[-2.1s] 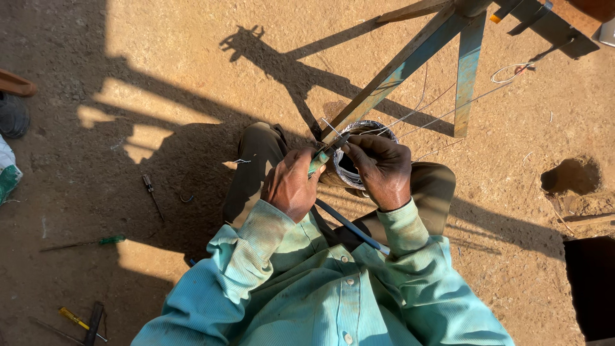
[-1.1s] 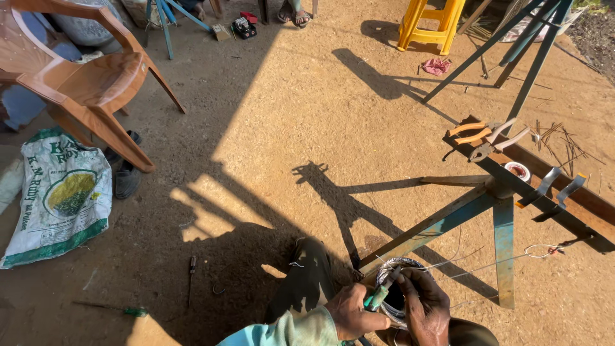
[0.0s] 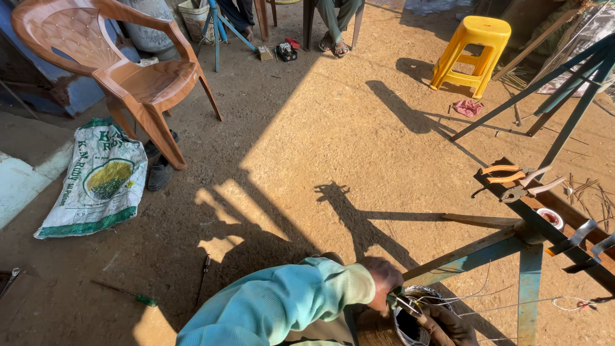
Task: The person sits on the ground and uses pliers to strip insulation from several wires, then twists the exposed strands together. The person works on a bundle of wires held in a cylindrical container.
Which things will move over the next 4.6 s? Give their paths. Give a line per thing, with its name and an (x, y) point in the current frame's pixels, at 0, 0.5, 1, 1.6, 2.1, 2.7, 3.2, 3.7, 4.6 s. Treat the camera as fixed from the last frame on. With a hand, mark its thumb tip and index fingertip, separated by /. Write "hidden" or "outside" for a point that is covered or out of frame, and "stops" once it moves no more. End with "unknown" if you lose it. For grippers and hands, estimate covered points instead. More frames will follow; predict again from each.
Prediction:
green-handled cutting pliers: (399, 301) (405, 296) (404, 296) (407, 289) (394, 298) (376, 298) (388, 298) (399, 306) (397, 304)
left hand: (388, 309)/(387, 301) (410, 280)/(413, 275) (404, 302)/(392, 293) (404, 291)/(394, 284) (397, 310)/(394, 299) (382, 309)/(381, 310) (384, 309)/(385, 288) (399, 321)/(398, 313) (395, 315)/(394, 307)
right hand: (410, 302)/(408, 292) (406, 307)/(406, 301) (437, 313)/(438, 306) (415, 296)/(425, 300) (441, 316)/(441, 313) (541, 328)/(546, 314) (433, 299)/(427, 297) (427, 306)/(424, 303) (425, 304)/(421, 301)

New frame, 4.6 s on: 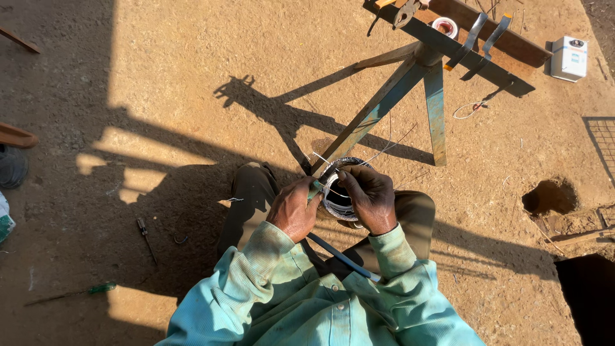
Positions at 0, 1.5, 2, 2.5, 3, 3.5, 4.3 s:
green-handled cutting pliers: (318, 185) hidden hidden (324, 157) (328, 157) (292, 151) (392, 51)
flat blue-grey cable: (346, 259) (346, 259) (346, 259) (346, 259) (346, 259) (346, 259) (383, 244)

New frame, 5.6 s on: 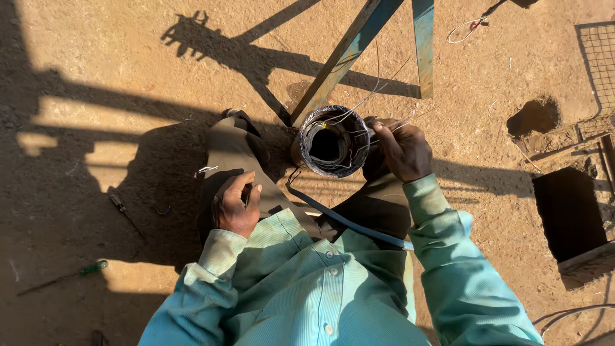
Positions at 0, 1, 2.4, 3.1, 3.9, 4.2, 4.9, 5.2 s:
white lead wire with stripped copper end: (357, 154) (354, 166) (369, 149) (371, 150) (369, 166) (373, 187) (371, 200) (369, 203)
left hand: (258, 186)/(252, 173) (345, 169)/(348, 158) (366, 157)/(367, 150) (364, 156)/(368, 150) (369, 171)/(370, 171) (372, 188)/(371, 189) (371, 199)/(370, 203) (370, 202)/(369, 204)
right hand: (376, 121)/(373, 129) (363, 167)/(362, 153) (385, 139)/(379, 140) (390, 134)/(384, 134) (380, 171)/(377, 166) (387, 184)/(379, 187) (396, 200)/(385, 198) (400, 203)/(388, 201)

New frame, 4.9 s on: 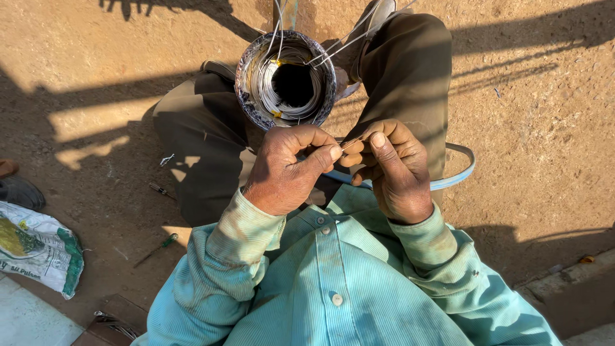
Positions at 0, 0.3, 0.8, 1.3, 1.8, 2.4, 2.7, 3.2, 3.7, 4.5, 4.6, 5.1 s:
flat blue-grey cable: (437, 185) (437, 185) (437, 185) (440, 186) (347, 215) (456, 231) (426, 215) (387, 184) (451, 213) (452, 137) (429, 128) (457, 158)
white lead wire with stripped copper end: (348, 145) (347, 149) (346, 147) (293, 114) (284, 101) (280, 89) (277, 84) (279, 87) (272, 94) (302, 122) (302, 125) (313, 130)
left hand: (338, 150)/(340, 154) (337, 155)/(340, 156) (335, 153)/(337, 154) (286, 120)/(294, 122) (281, 107)/(290, 115) (275, 95)/(282, 103) (274, 89)/(280, 92) (277, 89)/(283, 89) (270, 98)/(277, 100) (299, 127)/(306, 131) (302, 129)/(308, 132) (309, 132)/(316, 132)
right hand: (381, 135)/(366, 136) (387, 139)/(372, 137) (381, 147)/(368, 139) (300, 163)/(307, 143) (361, 236)/(359, 213) (365, 239)/(374, 230) (345, 227)/(339, 205) (272, 238)/(284, 226) (367, 299)/(355, 271) (408, 140)/(417, 115) (393, 137)/(394, 103) (337, 131)/(333, 120)

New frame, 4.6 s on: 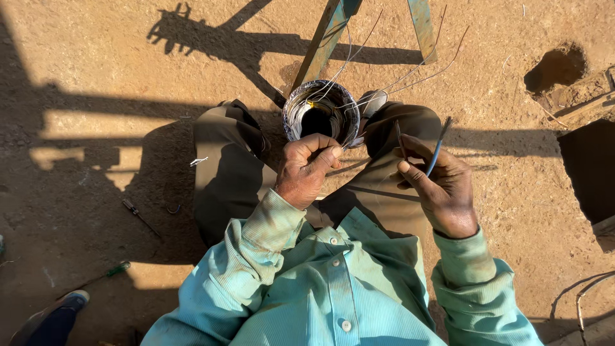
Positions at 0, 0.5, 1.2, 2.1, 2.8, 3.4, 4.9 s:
green-handled cutting pliers: hidden hidden hidden hidden outside hidden (282, 183)
flat blue-grey cable: (431, 165) (452, 186) (449, 184) (453, 192) (468, 186) (467, 182) (438, 191)
white lead wire with stripped copper end: (345, 144) (352, 150) (351, 153) (333, 136) (333, 136) (333, 136) (338, 156)
left hand: (338, 151)/(341, 155) (345, 154)/(348, 155) (343, 156)/(347, 157) (255, 98)/(256, 90) outside unknown
right hand: (405, 169)/(406, 147) (363, 158)/(359, 151) (362, 157)/(357, 156) (356, 171)/(346, 174) (332, 211)/(328, 207) (359, 165)/(358, 153) (342, 166)/(338, 158)

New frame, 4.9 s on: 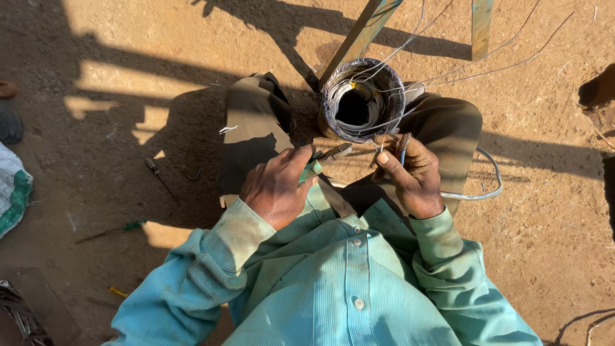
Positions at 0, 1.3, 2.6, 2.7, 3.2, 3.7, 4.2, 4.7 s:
green-handled cutting pliers: (317, 164) (326, 170) (286, 144) (312, 163) (333, 165) (362, 119) (356, 134) (344, 139)
flat blue-grey cable: (486, 195) (480, 191) (477, 192) (475, 193) (480, 192) (492, 200) (495, 197) (500, 193)
white lead wire with stripped copper end: (382, 143) (361, 149) (373, 150) (376, 151) (374, 150) (394, 130) (392, 143) (383, 146)
left hand: (312, 181)/(306, 150) (320, 179)/(317, 155) (292, 156)/(287, 148) (314, 175)/(306, 153) (337, 177)/(336, 158) (384, 137)/(377, 129) (378, 152)/(373, 147) (375, 154)/(370, 153)
right hand: (383, 155)/(378, 146) (361, 164)/(358, 164) (341, 171)/(367, 169) (346, 171)/(362, 156) (382, 158)/(383, 154) (414, 124)/(414, 113) (428, 118)/(417, 120) (413, 135)/(393, 134)

